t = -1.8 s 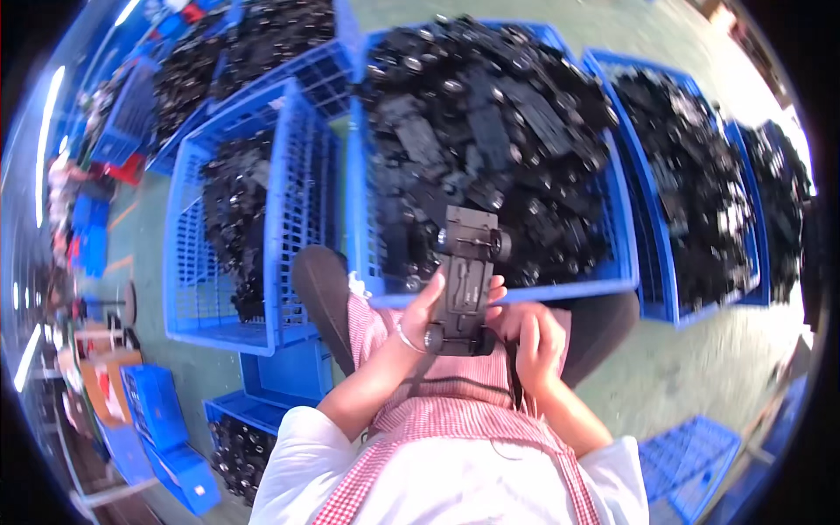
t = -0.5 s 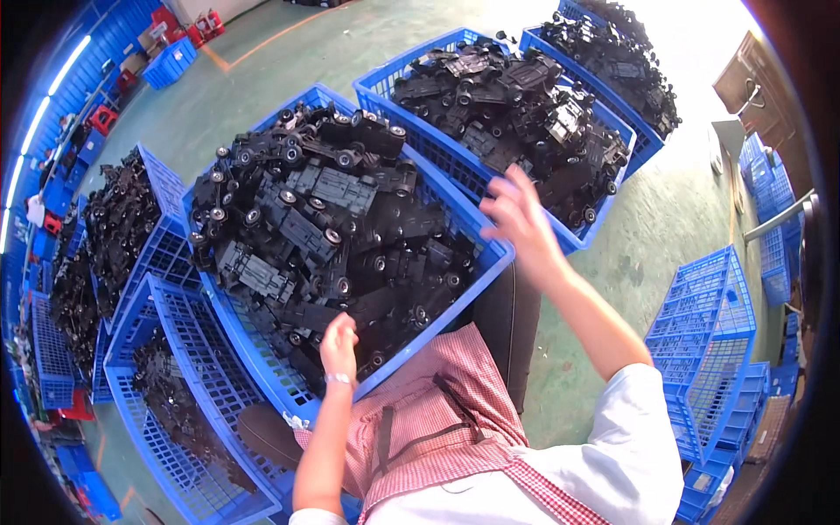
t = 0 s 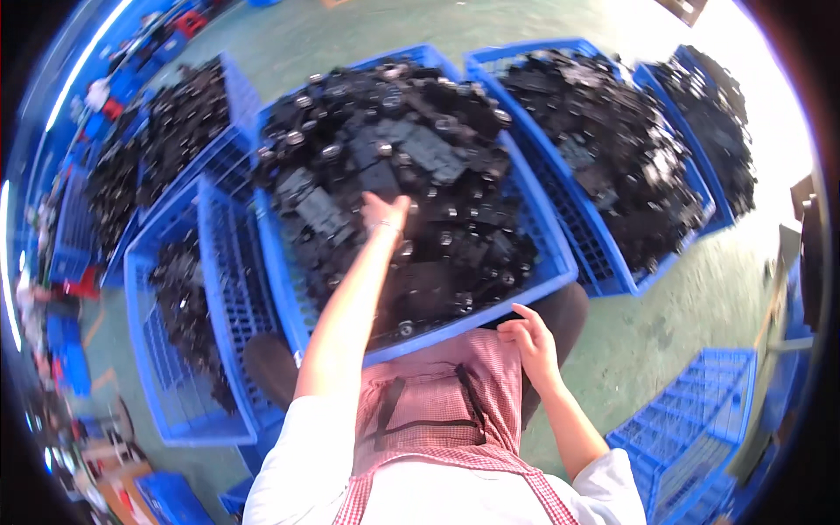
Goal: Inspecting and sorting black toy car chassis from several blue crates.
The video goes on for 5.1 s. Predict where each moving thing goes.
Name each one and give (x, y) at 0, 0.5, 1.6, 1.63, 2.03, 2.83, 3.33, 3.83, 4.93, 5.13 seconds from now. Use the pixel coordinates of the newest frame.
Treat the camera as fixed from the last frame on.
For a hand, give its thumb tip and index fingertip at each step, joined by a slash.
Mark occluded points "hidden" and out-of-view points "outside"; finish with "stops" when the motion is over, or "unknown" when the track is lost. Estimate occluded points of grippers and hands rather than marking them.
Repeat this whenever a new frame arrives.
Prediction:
black toy car chassis: (374, 168) (374, 303) (371, 325) (377, 328) (378, 326) (356, 317) (360, 315) (364, 318) (396, 392) (394, 392)
left hand: (405, 199)/(373, 196) (401, 317)/(407, 288) (356, 324)/(405, 313) (359, 327)/(407, 317) (362, 325)/(406, 313) (342, 319)/(380, 295) (361, 317)/(382, 296) (361, 312)/(383, 301) (392, 361)/(394, 343) (392, 356)/(391, 335)
right hand: (518, 326)/(515, 308) (428, 351)/(424, 318) (450, 342)/(440, 321) (454, 334)/(444, 312) (459, 324)/(448, 313) (430, 347)/(424, 321) (427, 332)/(421, 317) (427, 333)/(419, 316) (423, 377)/(414, 339) (427, 378)/(419, 341)

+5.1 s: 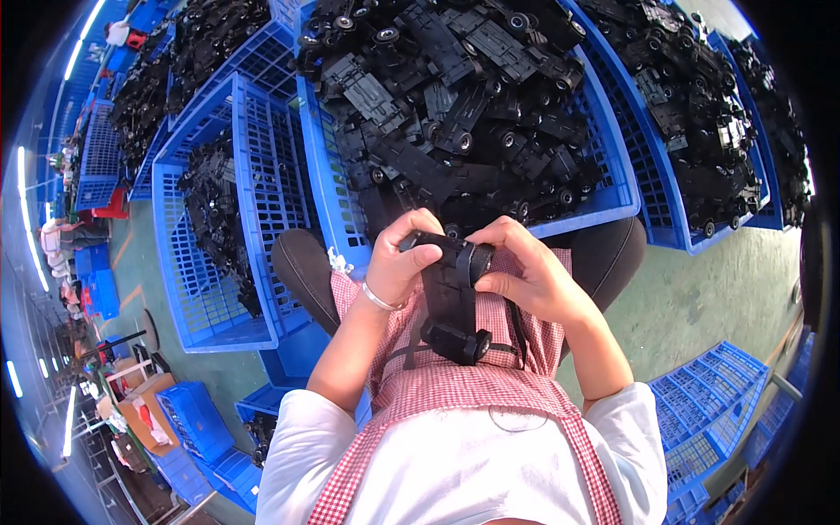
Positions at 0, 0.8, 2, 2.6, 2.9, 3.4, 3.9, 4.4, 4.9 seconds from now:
black toy car chassis: (450, 297) (431, 289) (433, 255) (442, 293) (436, 290) (433, 282) (436, 273) (444, 272) (413, 280)
left hand: (441, 256)/(440, 232) (441, 238)/(427, 219) (440, 231)/(410, 216) (455, 309)/(427, 281) (446, 303)/(415, 266) (441, 280)/(415, 245) (431, 256)/(402, 227) (440, 255)/(406, 227) (423, 201)/(427, 197)
right hand: (478, 287)/(474, 241) (455, 274)/(474, 245) (479, 238)/(493, 246) (471, 338)/(469, 275) (461, 337)/(470, 274) (459, 306)/(479, 270) (454, 282)/(459, 263) (458, 283)/(477, 272) (459, 252)/(474, 197)

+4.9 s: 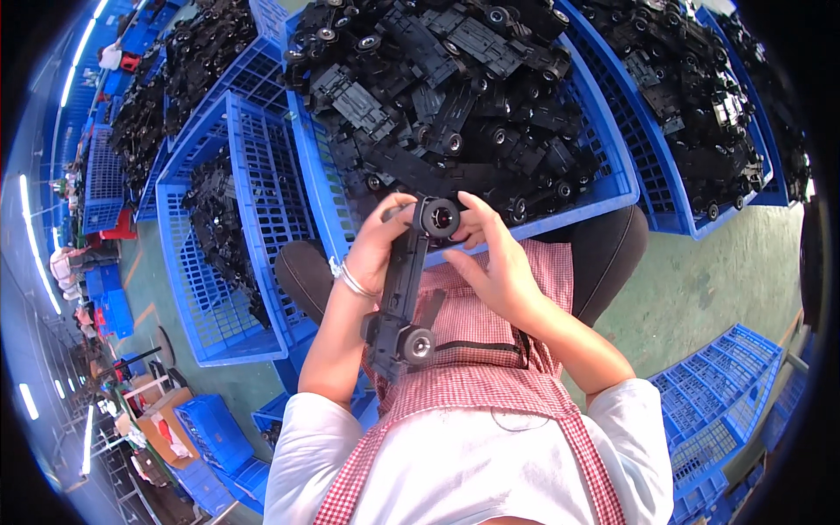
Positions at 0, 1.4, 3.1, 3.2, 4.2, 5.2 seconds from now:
black toy car chassis: (406, 286) (449, 279) (403, 279) (406, 277) hidden hidden
small black toy wheel: hidden (411, 220) (275, 394) (275, 394) hidden (304, 377)
left hand: (410, 207)/(416, 203) (439, 213)/(431, 210) (282, 370)/(291, 372) (285, 372)/(293, 377) (213, 229)/(193, 240) (362, 246)/(352, 232)
right hand: (448, 255)/(459, 200) (491, 196)/(467, 215) (385, 245)/(381, 253) (389, 243)/(386, 250) (436, 246)/(426, 245) (418, 246)/(422, 222)

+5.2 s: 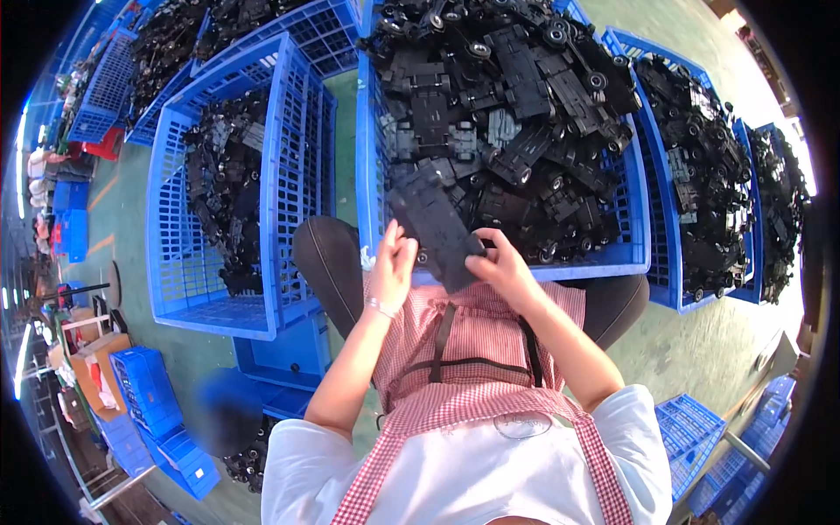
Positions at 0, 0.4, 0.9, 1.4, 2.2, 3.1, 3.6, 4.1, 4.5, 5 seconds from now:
black toy car chassis: (436, 228) (438, 253) (437, 267) (447, 297) (726, 141) hidden hidden hidden hidden hidden
black toy car chassis: hidden hidden hidden hidden (430, 206) (415, 216) (473, 223) (492, 253) (494, 264) (731, 109)
left hand: (409, 244)/(393, 225) (417, 229)/(450, 228) (409, 232)/(463, 243) (405, 259)/(477, 281) (425, 236)/(404, 197) (410, 225)/(404, 188) (474, 229)/(429, 175) (485, 265)/(460, 203) (479, 273)/(458, 217) (420, 197)/(396, 171)
right hand: (469, 261)/(473, 238) (446, 340)/(446, 314) (516, 304)/(506, 288) (517, 281)/(506, 268) (721, 166)/(712, 166) (507, 263)/(507, 243) (531, 286)/(527, 253) (560, 246)/(558, 223) (513, 288)/(504, 266) (725, 153)/(703, 146)

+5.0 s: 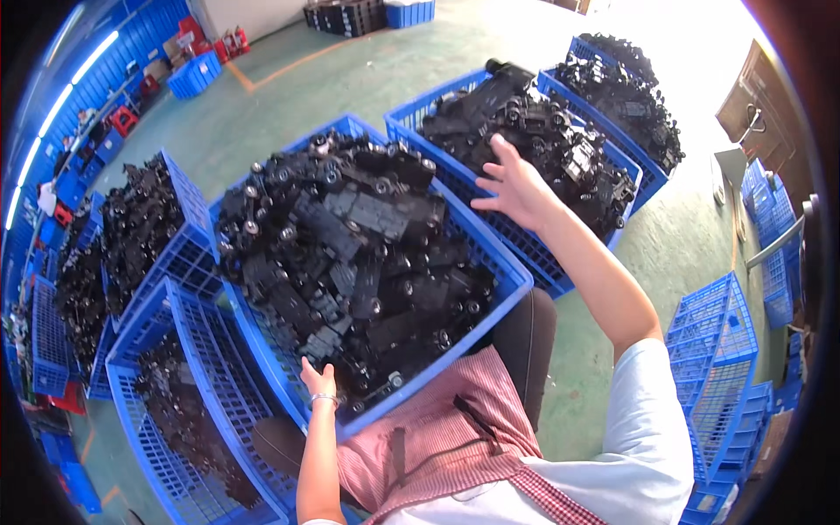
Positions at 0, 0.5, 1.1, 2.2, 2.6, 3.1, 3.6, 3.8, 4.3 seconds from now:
black toy car chassis: (493, 97) (465, 90) hidden hidden hidden hidden hidden hidden hidden
black toy car chassis: hidden hidden (335, 347) (355, 375) (351, 376) (370, 390) (446, 306) (487, 112) hidden
left hand: (330, 364)/(302, 354) (310, 334)/(281, 323) (356, 358)/(343, 357) (319, 374)/(362, 350) (322, 378)/(356, 352) (337, 392)/(392, 376) (335, 365)/(318, 364) (328, 351)/(295, 348) (324, 351)/(296, 357)
right hand: (492, 154)/(483, 161) (467, 340)/(456, 341) (412, 370)/(415, 342) (424, 387)/(410, 370) (427, 376)/(415, 380) (425, 372)/(409, 369) (467, 328)/(464, 320) (493, 139)/(501, 142) (454, 320)/(449, 310)

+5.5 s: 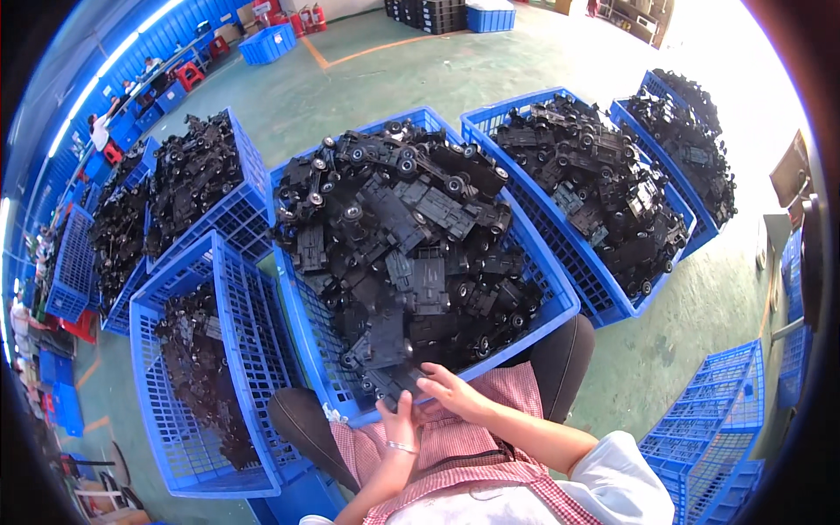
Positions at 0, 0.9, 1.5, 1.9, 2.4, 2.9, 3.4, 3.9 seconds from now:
black toy car chassis: (390, 361) (381, 379) (377, 386) (392, 391) (418, 383) (569, 196) hidden hidden
black toy car chassis: hidden hidden hidden hidden hidden (375, 329) (373, 326) (368, 375)
left hand: (406, 392)/(391, 393) (368, 375)/(386, 357) (358, 368)/(396, 356) (368, 380)/(416, 370) (384, 378)/(419, 375) (383, 347)/(354, 335) (385, 357)/(368, 341) (368, 378)/(361, 361)
right hand: (422, 381)/(422, 366) (446, 385)/(428, 373) (454, 440)/(449, 441) (459, 374)/(447, 363) (444, 396)/(440, 374) (586, 209)/(568, 207) (486, 335)/(478, 329) (457, 363)/(448, 358)

